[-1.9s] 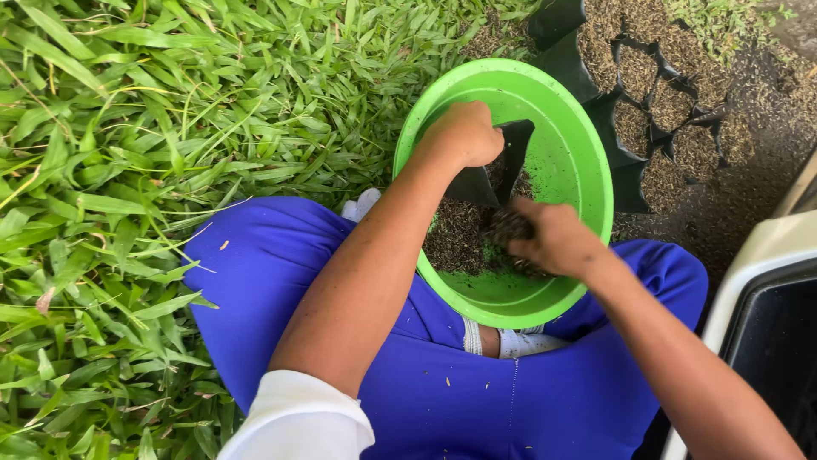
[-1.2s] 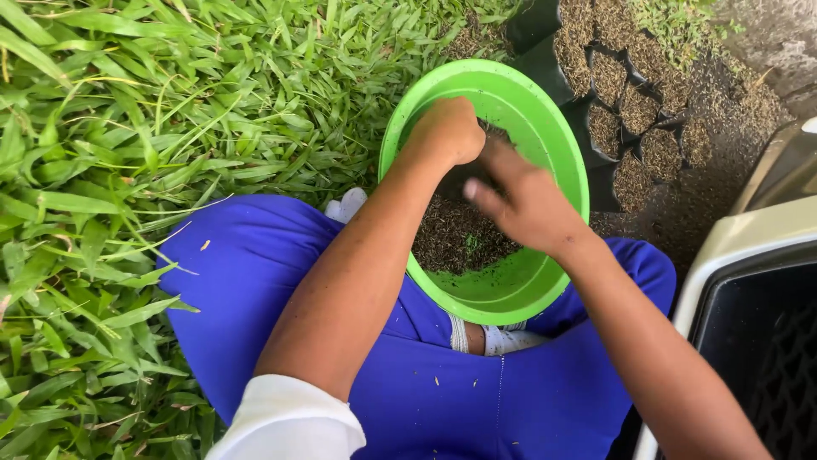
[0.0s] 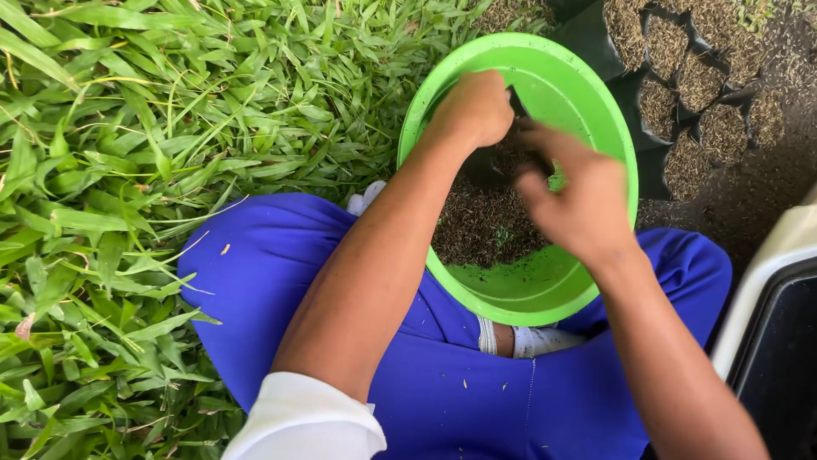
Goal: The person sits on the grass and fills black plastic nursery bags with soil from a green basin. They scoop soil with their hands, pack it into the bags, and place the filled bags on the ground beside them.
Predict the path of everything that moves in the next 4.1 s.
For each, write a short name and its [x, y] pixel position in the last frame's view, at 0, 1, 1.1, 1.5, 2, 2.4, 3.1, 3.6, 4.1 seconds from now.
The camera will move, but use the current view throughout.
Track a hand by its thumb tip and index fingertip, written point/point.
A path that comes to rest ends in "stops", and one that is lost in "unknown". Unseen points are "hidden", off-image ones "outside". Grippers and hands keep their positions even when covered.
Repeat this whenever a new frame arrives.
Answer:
green plastic basin: [517, 179] [514, 203] [509, 182] [515, 174] [514, 181] stops
black plastic nursery bag: [500, 147] [580, 65] [574, 61] [535, 153] [503, 164] [499, 162] [498, 162] [493, 162] [506, 156]
left hand: [505, 104]/[498, 111] outside/[543, 8] outside [540, 88]/[537, 87] [493, 136]/[491, 136] [486, 132]/[484, 133] [496, 128]/[490, 122] [495, 129]/[491, 118] [504, 119]/[493, 116]
right hand: [529, 176]/[531, 139] [472, 211]/[455, 195] [449, 186]/[440, 172] [471, 235]/[476, 186] [463, 270]/[458, 241] [488, 283]/[471, 251] [499, 182]/[516, 133] [491, 198]/[497, 154] [511, 193]/[532, 145]

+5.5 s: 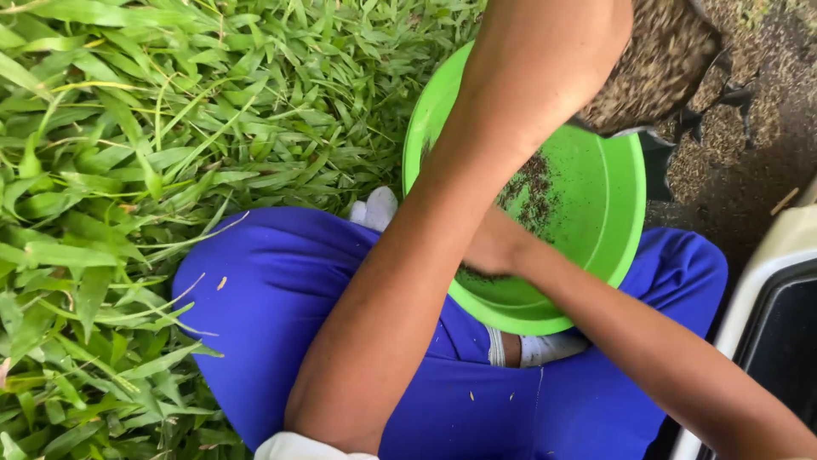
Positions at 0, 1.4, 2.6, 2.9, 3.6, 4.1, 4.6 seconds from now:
green plastic basin: [526, 189] [526, 189] [526, 189] [518, 191] [561, 86] [569, 83] [539, 78]
black plastic nursery bag: [648, 64] [528, 181] [522, 175] [537, 155] outside outside outside
left hand: outside/[609, 5] [547, 144]/[505, 139] [546, 136]/[506, 129] [530, 105]/[506, 129] unknown
right hand: [437, 233]/[431, 210] [551, 278]/[526, 254] [556, 213]/[571, 163] [635, 227]/[683, 203] [566, 197]/[579, 175] [565, 200]/[583, 177] [580, 196]/[596, 175]

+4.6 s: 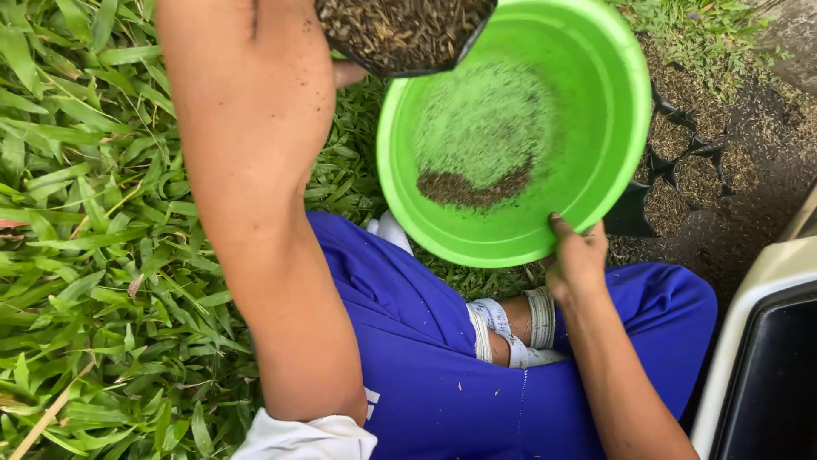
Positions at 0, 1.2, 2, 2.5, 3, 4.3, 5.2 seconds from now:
green plastic basin: [513, 130] [518, 199] [500, 209] stops
black plastic nursery bag: [402, 32] [535, 146] [508, 213] [508, 214] [508, 207] [547, 50] [536, 49]
black plastic nursery bag: [580, 101] [580, 101] [580, 101] [580, 101] [580, 101] [580, 101] [596, 87]
left hand: outside [500, 99]/[493, 126] [504, 183]/[491, 186] [502, 188]/[487, 191] [498, 182]/[487, 193] [536, 26]/[523, 43] [588, 67]/[569, 80]
right hand: [555, 215]/[567, 198] [461, 249]/[488, 236] [479, 299]/[464, 289] [536, 228]/[556, 194] [552, 191]/[571, 176] [618, 195]/[604, 188] [611, 191]/[596, 185]

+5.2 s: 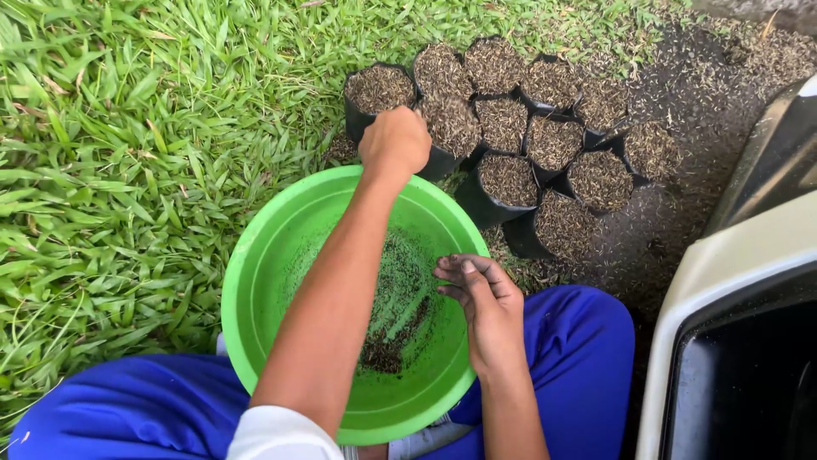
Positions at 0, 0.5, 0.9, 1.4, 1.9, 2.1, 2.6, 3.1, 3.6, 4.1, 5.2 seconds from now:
black plastic nursery bag: [444, 133] [412, 258] [396, 286] [365, 312] [451, 293] [467, 289] [373, 37] [299, 69] stops
black plastic nursery bag: [440, 74] [440, 74] [440, 74] [440, 74] [440, 74] [440, 74] [440, 74] [419, 81] [300, 277] [318, 283] hidden
left hand: [422, 120]/[414, 135] [365, 244]/[373, 214] [372, 343]/[346, 269] [358, 384]/[322, 282] [362, 350]/[376, 305] [371, 368]/[345, 297] [380, 378]/[365, 314] [364, 354]/[351, 315] [265, 273]/[309, 256] [344, 326]/[299, 249] [338, 331]/[325, 270]
right hand: [469, 267]/[453, 260] [495, 247]/[420, 237] [399, 297]/[438, 261] [342, 359]/[401, 286] [510, 337]/[496, 263] [536, 329]/[510, 255] [437, 104]/[393, 67] [387, 109]/[397, 125] [317, 338]/[293, 307] [339, 306]/[343, 251] [280, 176]/[293, 152]

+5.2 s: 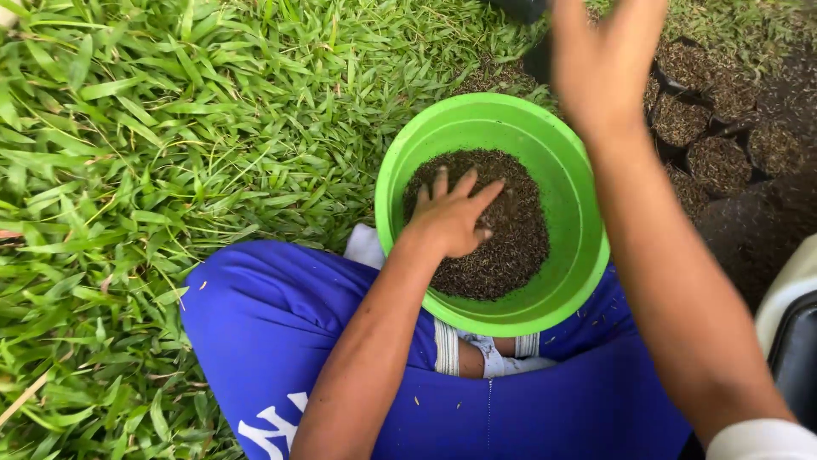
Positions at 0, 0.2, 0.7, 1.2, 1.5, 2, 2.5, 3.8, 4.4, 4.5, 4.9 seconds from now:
black plastic nursery bag: [625, 161] [625, 161] [625, 161] [625, 161] [645, 162] [653, 147] [497, 159] hidden [467, 21] stops
black plastic nursery bag: [686, 194] [686, 194] [686, 194] [686, 194] [686, 194] [686, 194] [686, 194] [686, 194] [686, 194] [686, 194] [684, 213]
left hand: [494, 220]/[492, 169] [451, 147]/[448, 118] [454, 130]/[450, 119] [499, 155]/[482, 142] [507, 152]/[491, 145] [513, 159]/[499, 152] [504, 160]/[506, 151] [503, 204]/[498, 167] [494, 119]/[488, 118] [498, 122]/[489, 116] [510, 127]/[493, 125]
right hand: [555, 49]/[573, 31] [463, 216]/[474, 172] [434, 262]/[440, 214] [482, 244]/[487, 200] [660, 182]/[667, 203] [675, 169]/[653, 176] [532, 214]/[553, 151] [560, 61]/[578, 46] [505, 249]/[518, 185] [600, 206]/[630, 169] [708, 221]/[715, 232]

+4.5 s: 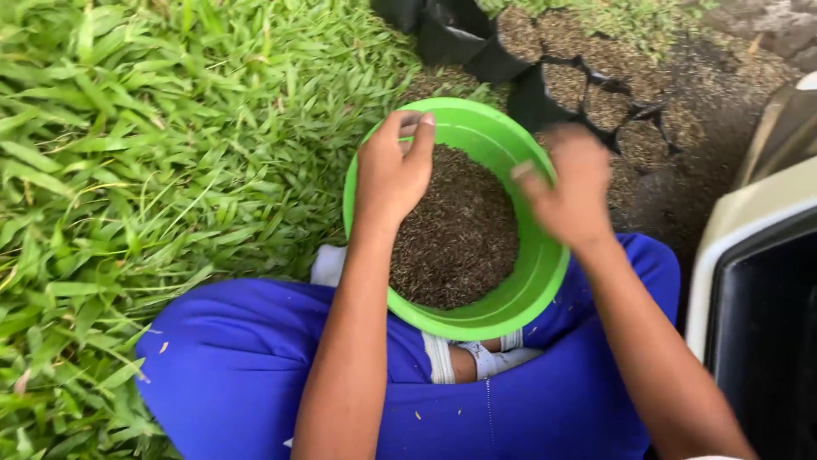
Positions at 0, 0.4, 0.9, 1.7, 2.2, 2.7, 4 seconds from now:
black plastic nursery bag: [618, 183] [601, 178] [561, 147] [472, 183] [553, 159] [647, 133] hidden
black plastic nursery bag: [551, 92] [551, 92] [551, 92] [551, 92] [551, 92] [551, 92] [534, 110]
left hand: [430, 117]/[419, 112] [442, 121]/[424, 120] [460, 127]/[455, 133] [479, 202]/[472, 125] [490, 182]/[482, 139] [476, 243]/[465, 195] [465, 135]/[449, 128]
right hand: [534, 184]/[553, 147] [619, 182]/[625, 191] [586, 176]/[590, 164] [470, 205]/[506, 118] [592, 158]/[618, 116] [673, 101]/[658, 74] [564, 138]/[564, 118]

